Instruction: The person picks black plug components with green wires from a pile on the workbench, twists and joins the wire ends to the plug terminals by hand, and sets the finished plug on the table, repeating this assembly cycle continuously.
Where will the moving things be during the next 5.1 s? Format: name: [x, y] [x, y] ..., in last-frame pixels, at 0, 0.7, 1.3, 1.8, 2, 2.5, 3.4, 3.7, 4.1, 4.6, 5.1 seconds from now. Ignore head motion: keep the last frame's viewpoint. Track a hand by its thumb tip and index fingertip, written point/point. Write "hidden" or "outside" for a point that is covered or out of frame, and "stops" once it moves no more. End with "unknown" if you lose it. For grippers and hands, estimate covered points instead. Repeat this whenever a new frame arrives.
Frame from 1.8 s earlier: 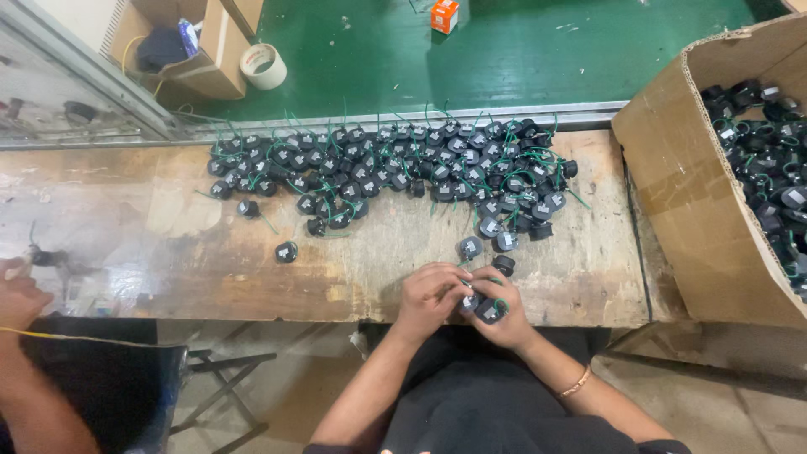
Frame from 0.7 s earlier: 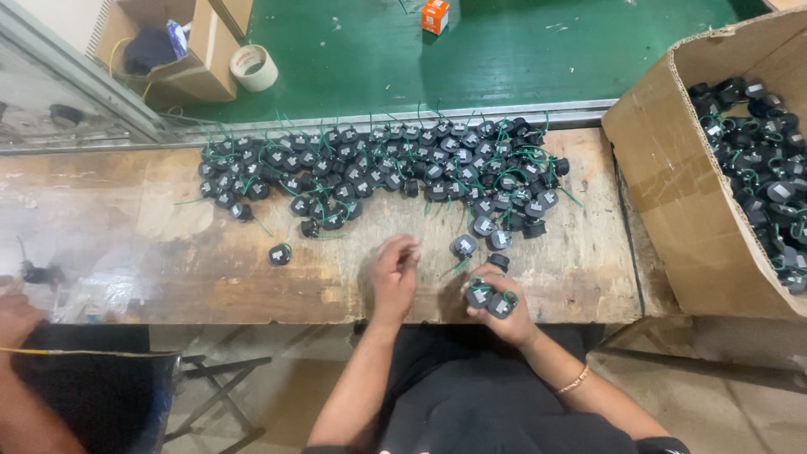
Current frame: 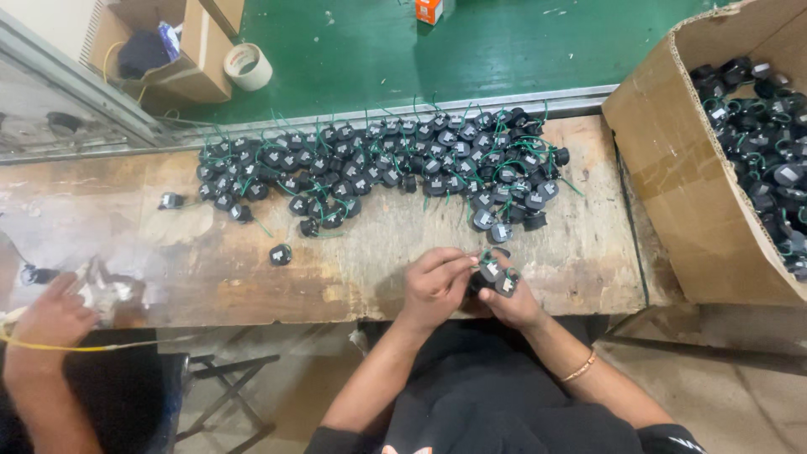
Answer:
bunch of black plugs with green wires: [498, 274] [513, 265] [503, 269] [587, 293] [806, 200] hidden hidden hidden hidden hidden hidden
black plug with green wire: [477, 280] [496, 283] [487, 291] hidden hidden hidden hidden hidden hidden hidden hidden
left hand: [466, 267]/[471, 260] [496, 287]/[478, 278] [482, 280]/[472, 276] [444, 250]/[443, 244] [450, 249]/[446, 242] [457, 245]/[452, 238] [284, 220]/[247, 211] [375, 214]/[337, 194] [465, 233]/[429, 192] [212, 168]/[173, 164] [277, 174]/[240, 155]
right hand: [483, 292]/[477, 254] [515, 275]/[497, 254] [494, 293]/[483, 266] [558, 307]/[564, 277] [733, 215]/[781, 191] [581, 265]/[584, 243] [444, 321]/[429, 307] [443, 320]/[431, 305] [437, 315]/[425, 298] [433, 318]/[424, 306] [435, 319]/[423, 304]

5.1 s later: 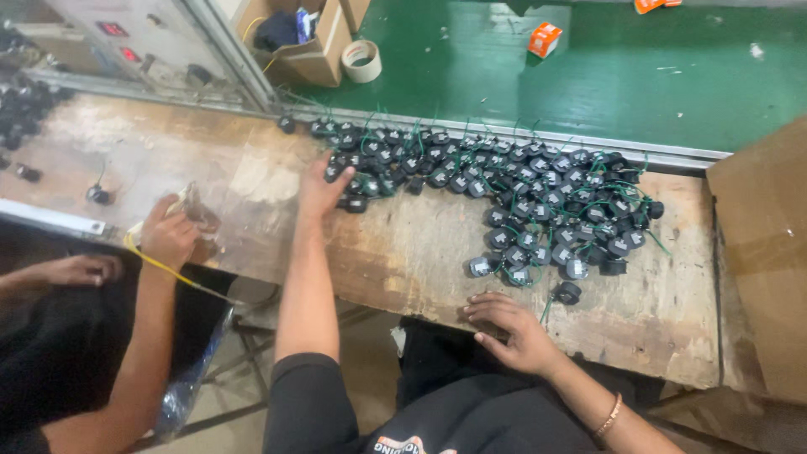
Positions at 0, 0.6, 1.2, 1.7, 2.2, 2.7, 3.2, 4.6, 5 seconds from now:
black plug with green wire: hidden hidden hidden hidden hidden [407, 264] [387, 262] [494, 328] [492, 347]
left hand: [364, 161]/[334, 136] [490, 221]/[474, 198] [306, 117]/[260, 110] [400, 155]/[389, 117] [443, 217]/[420, 186] [418, 261]/[409, 244] [399, 253]/[392, 245] [500, 326]/[483, 319] [479, 339]/[462, 325]
right hand: [479, 337]/[471, 319] [473, 331]/[467, 316] [481, 335]/[475, 325] [478, 336]/[475, 330] [476, 335]/[473, 328] [487, 342]/[485, 339] [490, 342]/[486, 334] [480, 342]/[488, 320] [478, 373]/[481, 337]

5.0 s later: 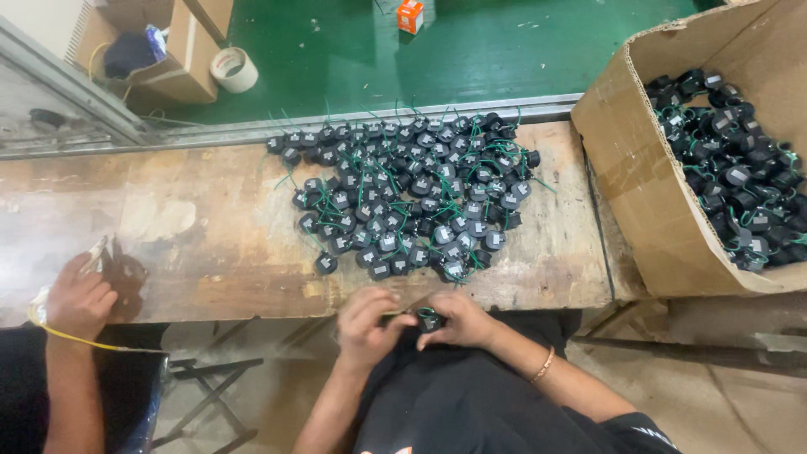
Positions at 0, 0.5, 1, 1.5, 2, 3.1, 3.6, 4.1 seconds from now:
black plug with green wire: [325, 264] [326, 269] [431, 306] [433, 301] [436, 302] [445, 301] hidden hidden
black plug with green wire: hidden hidden hidden hidden [342, 244] [322, 262] [438, 311] [433, 312]
left hand: [410, 318]/[391, 309] [335, 269]/[322, 252] [418, 295]/[417, 287] [435, 306]/[418, 301] [414, 303]/[416, 292] [336, 266]/[327, 257] [436, 299]/[443, 288] [433, 306]/[423, 302]
right hand: [422, 349]/[418, 315] [419, 330]/[415, 299] [419, 319]/[416, 292] [428, 316]/[427, 295] [426, 317]/[426, 296] [428, 309]/[418, 292] [427, 325]/[423, 302] [421, 320]/[418, 305]

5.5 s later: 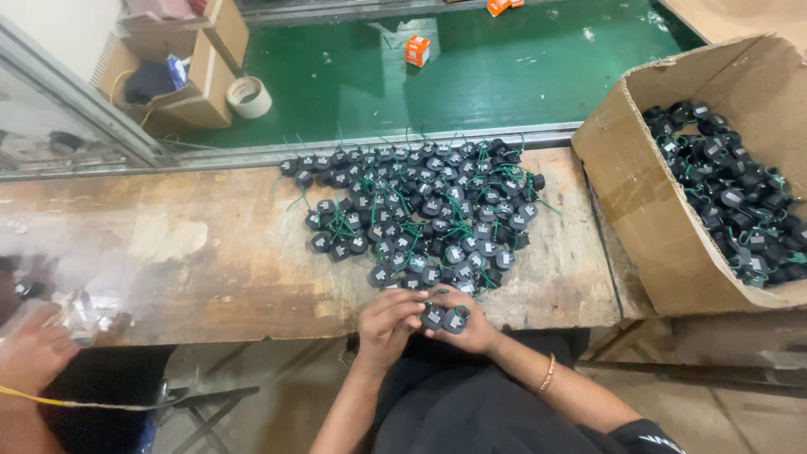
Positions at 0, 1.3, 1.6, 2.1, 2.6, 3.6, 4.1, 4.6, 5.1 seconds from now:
bunch of black plugs with green wires: [444, 318] [457, 304] [453, 306] [446, 299] [446, 301] [464, 330] [755, 169] hidden hidden
black plug with green wire: [320, 242] [322, 241] [326, 251] [367, 298] [431, 313] hidden hidden hidden hidden
left hand: [423, 318]/[420, 305] [328, 247]/[307, 222] [337, 251]/[320, 236] [365, 288]/[362, 280] [408, 307]/[413, 296] [368, 279]/[363, 272] [386, 278]/[379, 268] [381, 281]/[389, 264] [379, 295]/[371, 276]
right hand: [429, 336]/[426, 308] [462, 316]/[442, 295] [455, 319]/[436, 297] [447, 311]/[433, 289] [442, 314]/[432, 290] [453, 357]/[441, 329] [746, 181]/[772, 158] [598, 202]/[603, 185] [464, 368]/[444, 317]

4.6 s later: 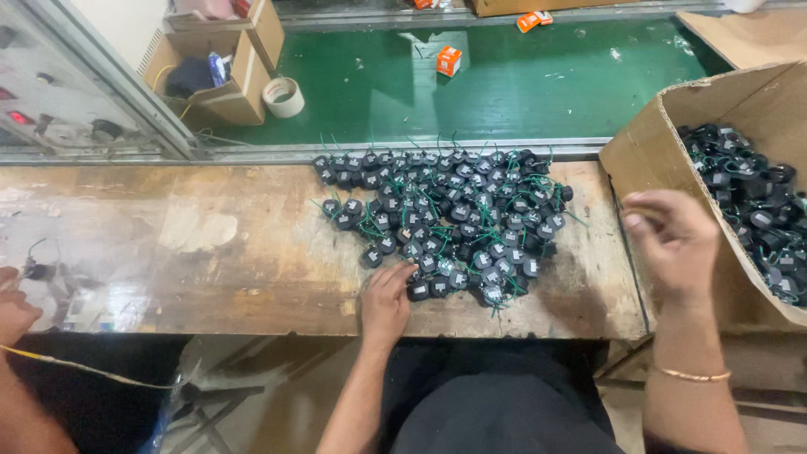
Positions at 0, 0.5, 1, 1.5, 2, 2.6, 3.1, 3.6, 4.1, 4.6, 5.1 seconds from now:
black plug with green wire: [419, 290] [419, 290] [419, 290] [419, 290] [406, 291] [355, 289] [454, 327] [453, 331] [456, 330] [458, 317] hidden
black plug with green wire: hidden hidden hidden hidden hidden [406, 271] [406, 271] [406, 271] [405, 280] [433, 292] [452, 311]
left hand: [402, 284]/[411, 267] [402, 297]/[396, 277] [498, 366]/[503, 351] [474, 357]/[467, 309] [414, 288]/[397, 276] [365, 284]/[351, 277] [444, 309]/[445, 299] [444, 318]/[426, 318] [411, 286]/[403, 273] [428, 302]/[429, 293] [445, 312]/[438, 306]
right hand: [628, 215]/[634, 199] [486, 374]/[468, 321] [471, 413]/[442, 345] [467, 377]/[459, 312] [439, 342]/[426, 330] [445, 336]/[430, 306] [439, 341]/[435, 316] [436, 343]/[432, 317] [444, 338]/[431, 320] [441, 331]/[440, 289] [444, 324]/[444, 295]

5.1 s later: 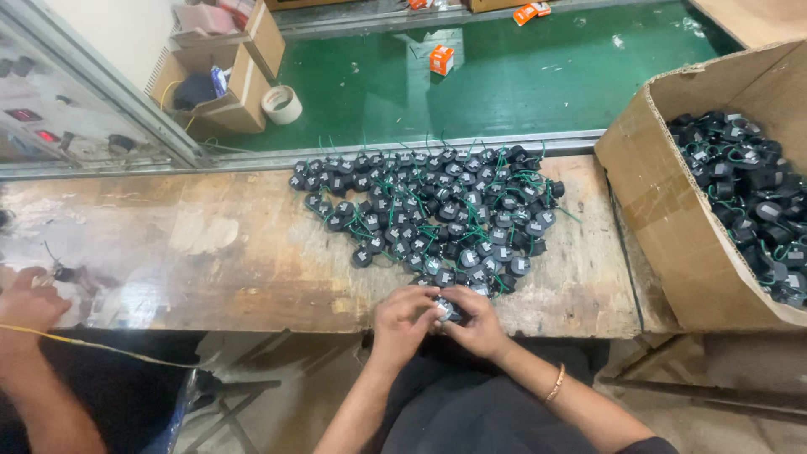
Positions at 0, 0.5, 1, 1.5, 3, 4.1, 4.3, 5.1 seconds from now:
bunch of black plugs with green wires: hidden hidden hidden [453, 320] [458, 321] [460, 304] [456, 299] [454, 298]
black plug with green wire: hidden hidden [399, 271] [399, 271] [373, 286] hidden hidden hidden
black plug with green wire: [361, 257] [361, 257] [361, 257] [361, 257] [361, 257] [361, 257] [363, 253] [429, 317]
left hand: [437, 310]/[429, 305] [396, 262]/[388, 252] [382, 270]/[378, 262] [448, 305]/[451, 296] [378, 284]/[375, 280] [363, 274]/[355, 268] [387, 275]/[371, 257] [426, 301]/[424, 292]
right hand: [440, 323]/[439, 293] [440, 331]/[431, 301] [441, 318]/[436, 305] [441, 332]/[437, 305] [434, 335]/[429, 307] [454, 313]/[436, 291] [456, 304]/[440, 278] [454, 311]/[440, 282]

